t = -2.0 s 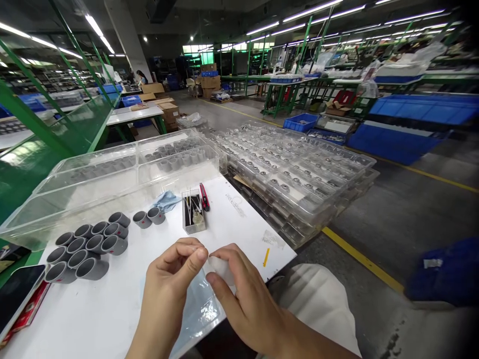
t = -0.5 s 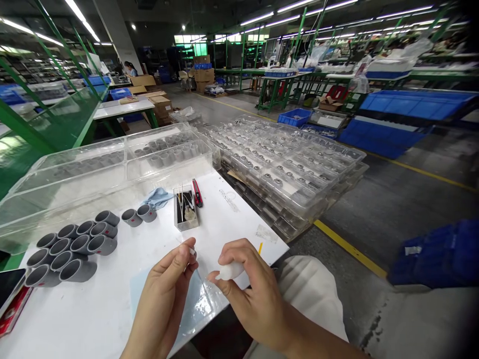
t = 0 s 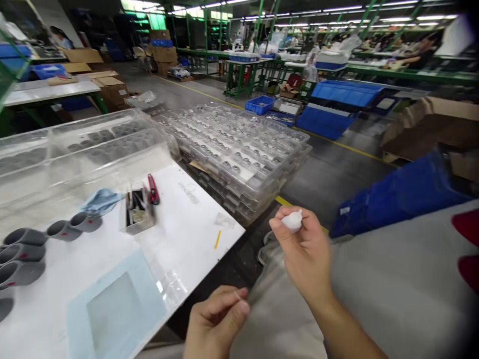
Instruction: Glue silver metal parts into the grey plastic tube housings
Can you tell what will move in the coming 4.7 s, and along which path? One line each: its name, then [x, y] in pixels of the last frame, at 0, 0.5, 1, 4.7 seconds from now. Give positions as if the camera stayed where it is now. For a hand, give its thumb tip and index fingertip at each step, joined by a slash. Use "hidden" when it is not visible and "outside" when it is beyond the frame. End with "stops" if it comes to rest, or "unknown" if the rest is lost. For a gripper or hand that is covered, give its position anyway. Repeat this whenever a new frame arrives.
small white glue bottle: [292, 221] [330, 240] [349, 255] hidden
red utility knife: [153, 189] [153, 189] [153, 189] [270, 240]
left hand: [241, 295]/[232, 291] [238, 272]/[237, 276] [252, 243]/[250, 246] unknown
right hand: [272, 219]/[280, 215] [313, 237]/[318, 232] [330, 251]/[335, 247] [261, 237]/[253, 231]

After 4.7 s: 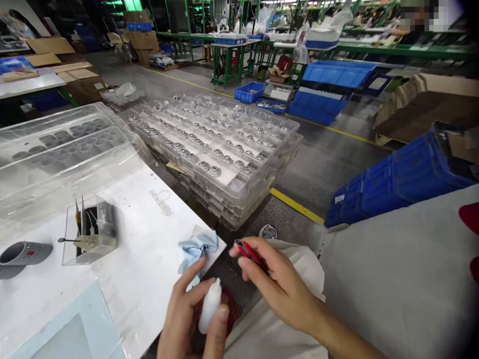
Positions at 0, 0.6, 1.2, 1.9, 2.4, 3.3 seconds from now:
small white glue bottle: hidden [204, 282] [207, 277] [208, 277] [213, 282] [217, 282]
red utility knife: [253, 257] [252, 264] [239, 250] [243, 252] [239, 256] [244, 261]
right hand: [240, 259]/[232, 248] [243, 268]/[233, 252] [237, 252]/[228, 246] [247, 263]/[235, 253] [247, 267]/[235, 249] [251, 268]/[244, 255]

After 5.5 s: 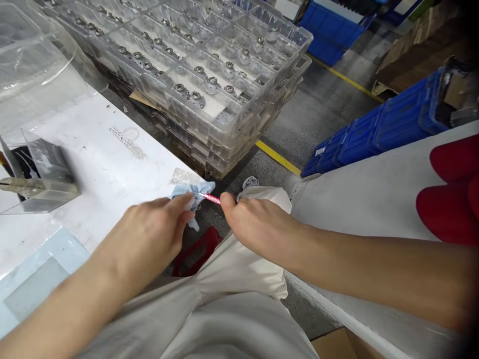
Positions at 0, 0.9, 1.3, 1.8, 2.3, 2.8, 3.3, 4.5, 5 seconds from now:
small white glue bottle: [189, 204] [179, 219] [184, 222] [179, 216] [153, 215] [114, 213] [162, 225] [156, 220] [157, 219]
red utility knife: [215, 200] [212, 202] [214, 205] [219, 205] [214, 206] [213, 207] [207, 207] [212, 206] [219, 206]
left hand: [187, 211]/[189, 195] [187, 207]/[184, 211] [198, 208]/[189, 211] [192, 208]/[184, 208] [162, 230]/[187, 201] [182, 210]/[173, 197] [172, 225]/[168, 214] [162, 215]/[160, 209] [161, 213]/[159, 208]
right hand: [242, 211]/[232, 204] [236, 215]/[229, 207] [225, 218]/[227, 216] [224, 215]/[236, 218] [226, 215]/[234, 218] [228, 217]/[235, 222] [216, 216]/[224, 221] [217, 206]/[222, 229] [230, 216]/[220, 196]

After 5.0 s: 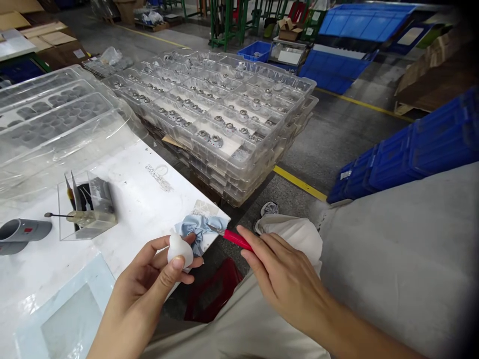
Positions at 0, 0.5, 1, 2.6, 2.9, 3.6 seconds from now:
small white glue bottle: [180, 252] [181, 255] [178, 260] hidden [186, 272] [177, 270]
red utility knife: [238, 240] [266, 251] [265, 254] [250, 274] [252, 271] [251, 244]
left hand: [185, 248]/[181, 240] [188, 252]/[189, 242] [187, 257]/[187, 246] unknown
right hand: [250, 252]/[238, 230] [268, 263]/[257, 240] [262, 262]/[252, 242] [248, 284]/[235, 258] [243, 278]/[234, 249] [259, 245]/[254, 269]

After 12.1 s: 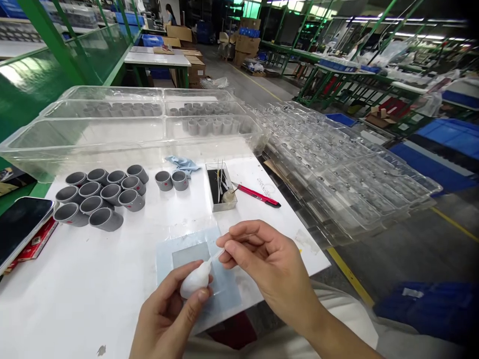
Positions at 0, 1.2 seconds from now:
small white glue bottle: [196, 281] [202, 300]
thin clear applicator tip: [219, 253] [231, 272]
left hand: [210, 284]/[203, 267] [213, 306]/[210, 281]
right hand: [227, 240]/[228, 236] [223, 277]/[226, 262]

